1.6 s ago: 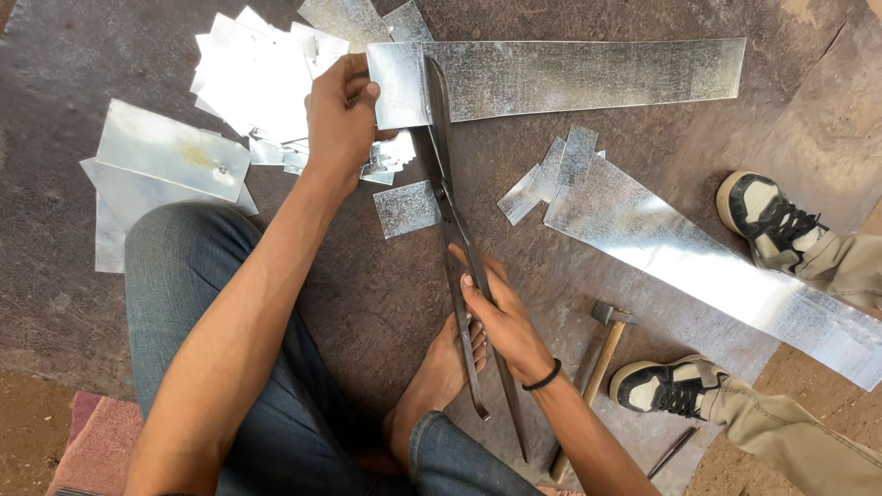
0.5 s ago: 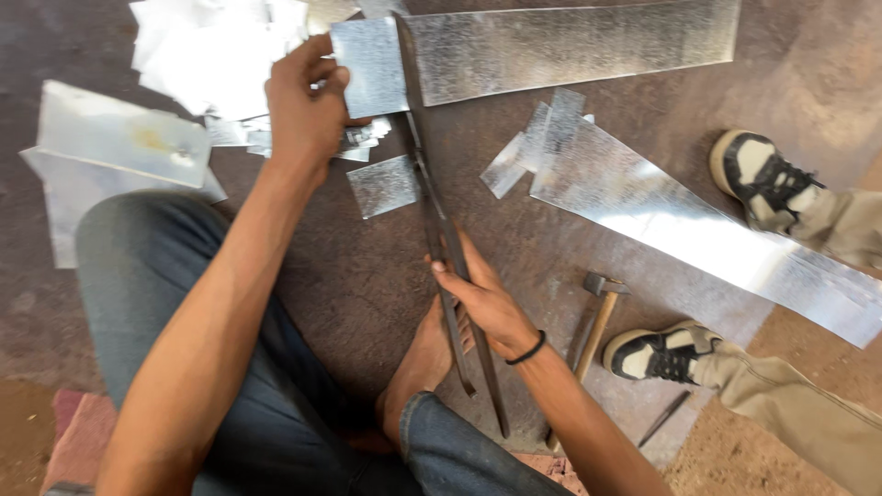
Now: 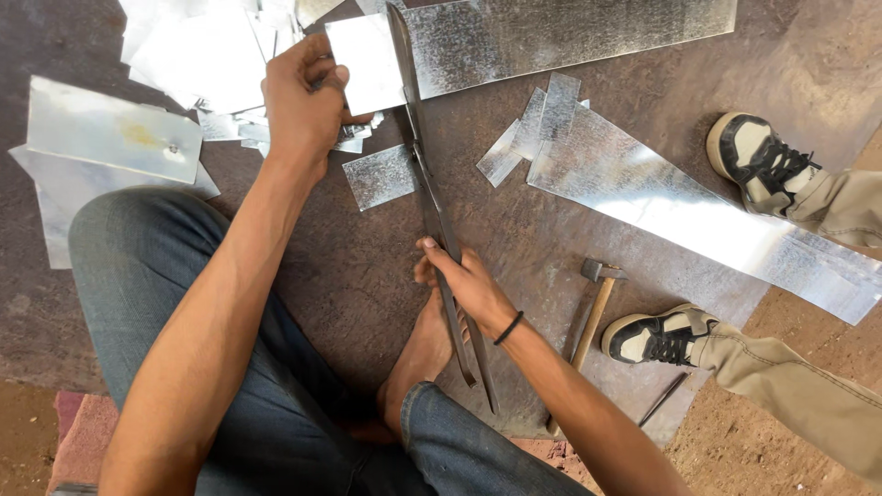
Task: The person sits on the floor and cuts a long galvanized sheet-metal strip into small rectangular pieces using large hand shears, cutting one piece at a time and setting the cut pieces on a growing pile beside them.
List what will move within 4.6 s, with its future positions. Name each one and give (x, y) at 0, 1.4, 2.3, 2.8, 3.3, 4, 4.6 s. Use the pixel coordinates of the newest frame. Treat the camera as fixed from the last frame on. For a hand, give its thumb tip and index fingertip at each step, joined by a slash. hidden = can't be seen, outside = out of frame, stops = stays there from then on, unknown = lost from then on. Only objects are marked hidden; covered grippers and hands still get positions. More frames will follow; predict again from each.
long galvanized metal strip: (537, 34) (546, 37) (538, 30) (553, 33) (562, 48) (573, 58) (573, 58)
small rectangular metal template piece: (365, 63) (366, 67) (359, 68) (365, 88) (379, 105) (324, 64) (386, 68)
left hand: (345, 63)/(345, 24) (364, 72)/(351, 38) (360, 68)/(344, 37) (368, 87)/(356, 58) (374, 106)/(364, 82) (313, 71)/(301, 34) (367, 72)/(356, 62)
right hand: (430, 243)/(417, 253) (455, 288)/(460, 238) (466, 330)/(465, 336) (487, 345)/(469, 369) (502, 344)/(485, 369) (471, 355)/(492, 346) (441, 128)/(434, 110)

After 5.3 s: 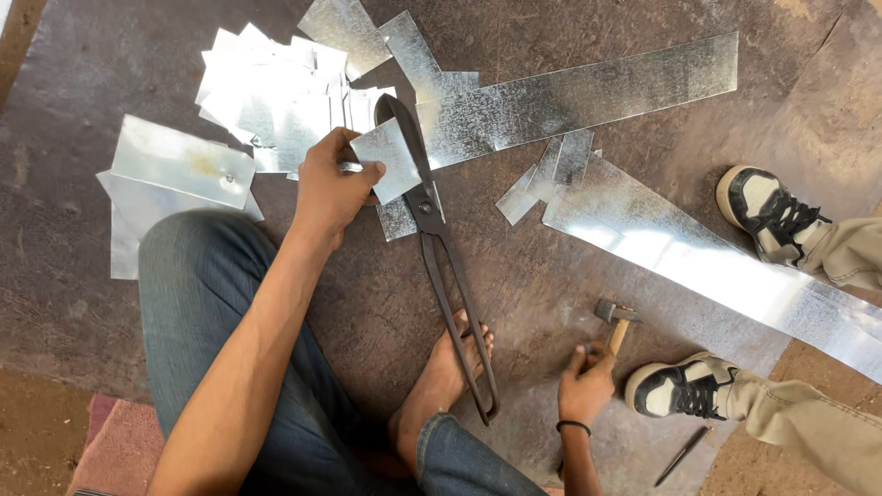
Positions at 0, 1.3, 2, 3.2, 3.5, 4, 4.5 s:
small rectangular metal template piece: (387, 160) (479, 191) (479, 191) (492, 212) (513, 294) (487, 255) (337, 126)
wooden-handled hammer: (598, 379) (520, 288) (526, 304) (541, 332) (537, 323) stops
left hand: (381, 170)/(371, 148) (469, 193)/(455, 176) (472, 195)/(457, 177) (493, 214)/(469, 204) (510, 310)/(498, 291) (479, 266)/(466, 255) (326, 138)/(325, 128)
right hand: (578, 346)/(594, 346) (527, 304)/(535, 277) (533, 309)/(537, 284) (567, 328)/(559, 317) (553, 320)/(538, 309) (535, 283)/(523, 270) (480, 166)/(480, 83)

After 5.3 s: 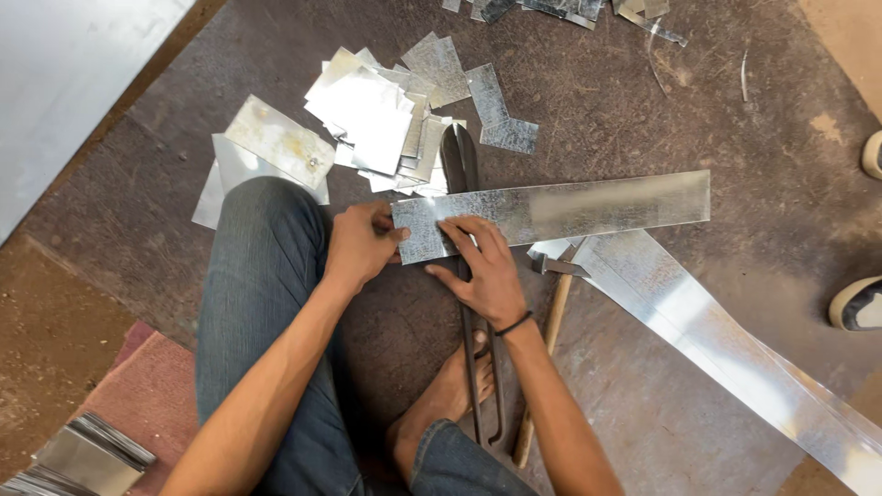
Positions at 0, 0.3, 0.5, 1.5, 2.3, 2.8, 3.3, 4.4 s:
large iron hand shears: (471, 269) (471, 269) (471, 269) (486, 290) (491, 258) (492, 252) (485, 253) (464, 246)
long galvanized metal strip: (554, 211) (567, 209) (568, 208) (595, 123) (591, 153) (592, 151) (590, 151) (614, 132)
small rectangular metal template piece: (418, 230) (436, 229) (439, 227) (479, 90) (477, 139) (476, 139) (474, 137) (356, 62)
left hand: (405, 233)/(399, 221) (422, 228)/(425, 214) (425, 228)/(428, 215) (457, 88)/(459, 61) (463, 136)/(464, 120) (460, 138)/(464, 123) (457, 133)/(466, 120) (333, 57)/(331, 37)
right hand: (432, 270)/(442, 225) (445, 262)/(456, 226) (446, 266)/(456, 227) (491, 394)/(493, 364) (489, 333)/(499, 304) (504, 310)/(479, 306) (484, 310)/(465, 323) (478, 269)/(490, 271)

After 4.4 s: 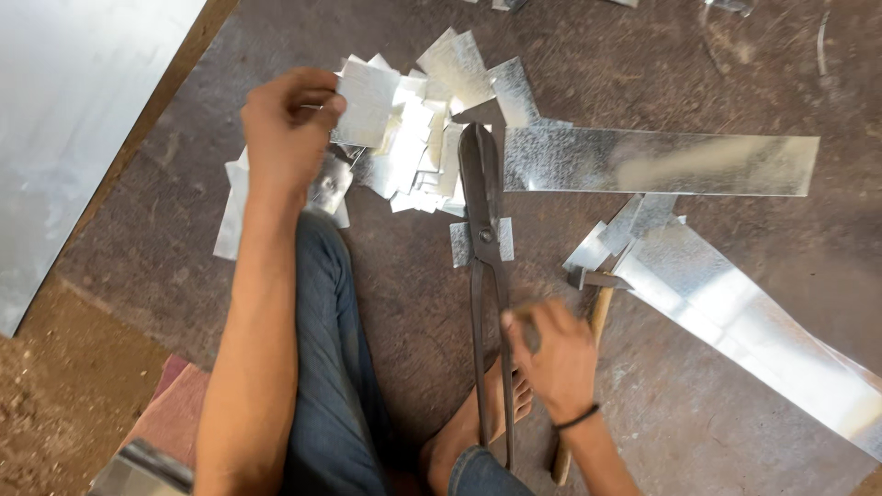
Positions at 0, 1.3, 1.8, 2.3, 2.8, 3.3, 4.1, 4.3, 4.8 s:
large iron hand shears: (487, 269) (487, 269) (487, 269) (487, 269) (487, 269) (517, 295) (516, 279) (508, 272) (494, 275)
long galvanized metal strip: (661, 163) (646, 154) (584, 226) (582, 233) (583, 214) (589, 98) (614, 165) (611, 169) (635, 156)
small rectangular metal template piece: (364, 105) (473, 122) (405, 184) (444, 243) (450, 214) (457, 107) (487, 164) (481, 164) (395, 143)
left hand: (338, 103)/(335, 81) (455, 130)/(454, 101) (388, 191)/(387, 179) (430, 245)/(427, 228) (428, 218)/(429, 192) (440, 109)/(440, 79) (471, 168)/(478, 153) (464, 165)/(472, 152) (370, 138)/(375, 115)
right hand: (507, 317)/(521, 315) (546, 201)/(558, 105) (490, 210)/(487, 166) (455, 287)/(464, 242) (470, 306)/(502, 273) (524, 383)/(524, 339) (512, 333)/(508, 331) (504, 322)/(505, 338) (538, 237)/(561, 205)

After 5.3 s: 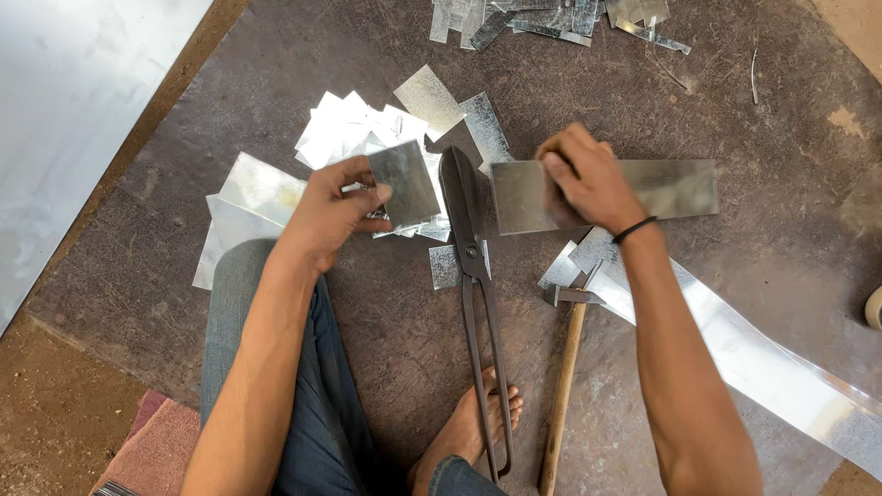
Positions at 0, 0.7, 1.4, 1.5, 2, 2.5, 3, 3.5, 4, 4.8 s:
large iron hand shears: (474, 287) (474, 287) (474, 287) (478, 298) (504, 299) (505, 294) (498, 295) (487, 290) (480, 298) (480, 298)
long galvanized metal strip: (606, 192) (529, 237) (542, 231) (550, 196) (551, 155) (569, 177) (563, 184) (587, 187) (587, 182) (537, 242)
small rectangular metal template piece: (404, 183) (418, 264) (437, 240) (439, 203) (451, 159) (468, 184) (465, 188) (449, 175) (366, 169) (414, 226)
left hand: (384, 191)/(390, 172) (401, 265)/(396, 248) (422, 244)/(419, 221) (422, 209)/(414, 181) (436, 165)/(436, 139) (456, 190)/(455, 179) (452, 194)/(451, 176) (433, 181)/(436, 148) (349, 173)/(345, 151) (396, 236)/(393, 212)
right hand: (541, 155)/(539, 156) (437, 302)/(444, 259) (455, 310)/(484, 283) (461, 348)/(491, 321) (514, 392)/(509, 338) (507, 369)/(509, 337) (496, 349)/(498, 356) (480, 354)/(500, 348) (521, 218)/(531, 143) (475, 258)/(485, 204)

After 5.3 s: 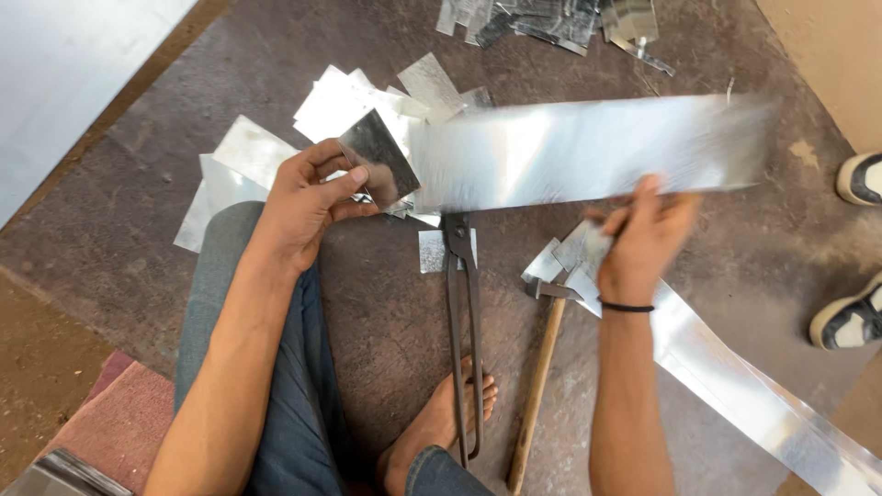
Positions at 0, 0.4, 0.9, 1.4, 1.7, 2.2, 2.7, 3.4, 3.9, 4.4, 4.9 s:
large iron hand shears: (459, 269) (459, 269) (459, 269) (459, 269) (459, 269) (459, 269) (466, 282) (486, 274) (468, 276) (453, 265) (453, 265)
long galvanized metal strip: (593, 152) (502, 218) (505, 217) (510, 213) (508, 215) (509, 214) (499, 106) (543, 168) (532, 184) (551, 172) (557, 162)
small rectangular metal template piece: (379, 160) (393, 210) (412, 236) (422, 232) (424, 233) (424, 232) (416, 110) (467, 161) (455, 174) (355, 137) (407, 119)
left hand: (363, 171)/(362, 161) (379, 210)/(376, 197) (369, 248)/(381, 224) (406, 242)/(408, 227) (408, 232)/(408, 219) (409, 231)/(411, 223) (393, 114)/(402, 81) (450, 156)/(452, 140) (444, 161)/(446, 156) (333, 133)/(333, 116) (389, 120)/(389, 100)
right hand: (655, 175)/(669, 162) (564, 231)/(570, 242) (456, 265)/(450, 227) (439, 267)/(439, 232) (437, 271)/(442, 236) (436, 266)/(444, 234) (462, 360)/(469, 330) (486, 368)/(491, 315) (465, 323)/(467, 342) (587, 196)/(651, 192) (607, 176)/(636, 174)

